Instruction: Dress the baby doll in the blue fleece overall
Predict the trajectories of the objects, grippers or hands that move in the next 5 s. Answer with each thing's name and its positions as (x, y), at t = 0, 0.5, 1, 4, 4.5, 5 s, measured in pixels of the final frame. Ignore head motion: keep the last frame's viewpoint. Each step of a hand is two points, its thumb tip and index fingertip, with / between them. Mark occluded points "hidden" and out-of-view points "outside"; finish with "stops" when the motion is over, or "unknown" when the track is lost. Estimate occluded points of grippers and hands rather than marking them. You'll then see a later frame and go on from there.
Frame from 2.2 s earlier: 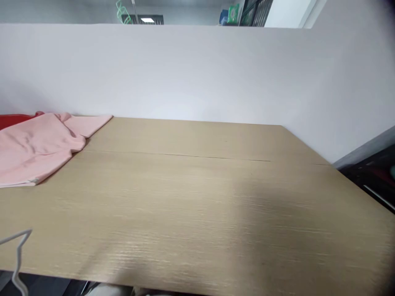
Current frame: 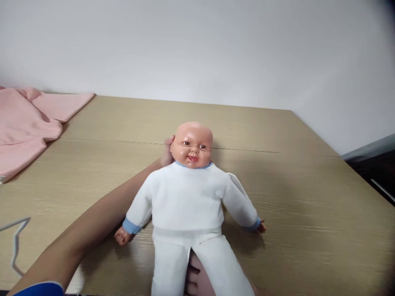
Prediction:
baby doll in white clothes: (188, 214) (189, 176) (190, 171) (189, 166) stops
left hand: (174, 133)/(181, 139) (184, 120)/(196, 126) (188, 119)/(197, 127) (164, 277)/(159, 228) outside outside

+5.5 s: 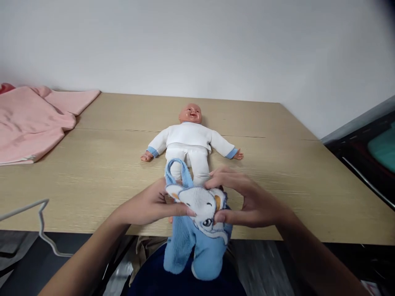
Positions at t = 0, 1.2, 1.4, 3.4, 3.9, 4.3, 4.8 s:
blue fleece overall: (197, 226) (195, 155) (201, 150) (201, 154) (199, 143) (191, 217) (187, 223)
left hand: (196, 216)/(200, 209) (195, 117)/(188, 110) (182, 147)/(187, 132) unknown
right hand: (212, 226)/(204, 194) (199, 155)/(192, 144) (196, 146)/(197, 135) (222, 185)/(202, 176) (187, 145)/(188, 139) unknown

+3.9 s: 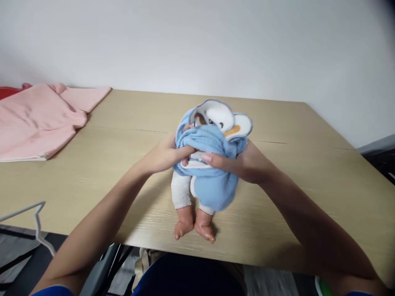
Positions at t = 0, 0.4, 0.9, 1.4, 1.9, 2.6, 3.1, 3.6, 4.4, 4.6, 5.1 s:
blue fleece overall: (213, 155) (200, 241) (194, 242) (194, 238) (192, 228) (197, 214) (204, 216) (217, 227) (212, 211) (211, 208) (208, 204)
left hand: (197, 153)/(191, 152) (177, 229)/(175, 198) (173, 231)/(161, 240) (174, 228)/(174, 215) (169, 209)/(166, 214) (161, 213)/(166, 205) (187, 210)/(189, 167) (210, 213)/(214, 205) (209, 208)/(212, 201) (211, 203)/(213, 198) (204, 203)/(210, 196)

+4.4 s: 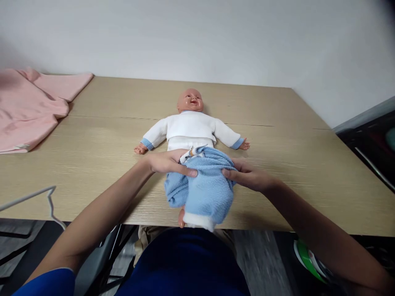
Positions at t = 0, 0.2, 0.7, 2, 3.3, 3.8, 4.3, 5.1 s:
blue fleece overall: (202, 183) (202, 181) (199, 177) (212, 196) (205, 183) (204, 180) (202, 174) (192, 171)
left hand: (200, 179)/(203, 176) (201, 174)/(204, 174) (194, 174)/(201, 172) (206, 195)/(221, 173) (199, 189)/(214, 183) (204, 187)/(210, 180) (214, 181)/(209, 174) (167, 162)/(166, 168)
right hand: (220, 173)/(213, 178) (219, 197)/(211, 194) (214, 176)/(213, 185) (227, 206)/(227, 198) (222, 191)/(226, 183) (220, 189)/(222, 178) unknown

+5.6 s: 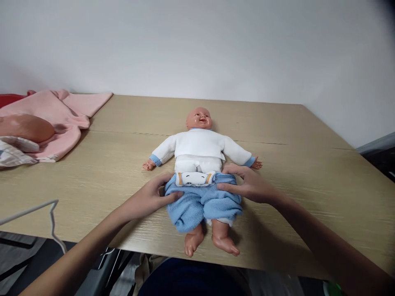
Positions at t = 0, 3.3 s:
blue fleece overall: (202, 198) (207, 175)
left hand: (185, 193)/(184, 186) (173, 164)/(176, 159)
right hand: (215, 185)/(223, 183) (231, 162)/(229, 160)

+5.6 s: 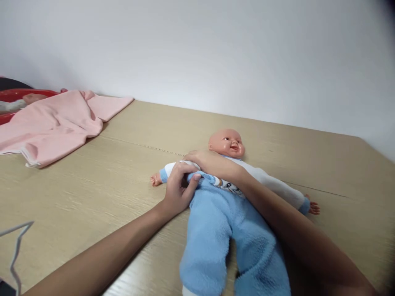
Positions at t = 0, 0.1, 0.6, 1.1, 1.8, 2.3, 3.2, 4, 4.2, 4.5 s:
baby doll in white clothes: hidden (227, 188) (230, 179) (238, 182) (231, 191) (228, 189) (225, 194) stops
blue fleece overall: (230, 220) (229, 217) (232, 212) (233, 217) (229, 224) (222, 218) (224, 226) stops
left hand: (199, 174)/(198, 174) (200, 177)/(199, 176) (201, 191)/(206, 189) (198, 192)/(201, 188) (198, 154)/(192, 159) (204, 148)/(197, 150) (206, 154)/(209, 157) (198, 165)/(202, 165) (193, 169)/(202, 167) unknown

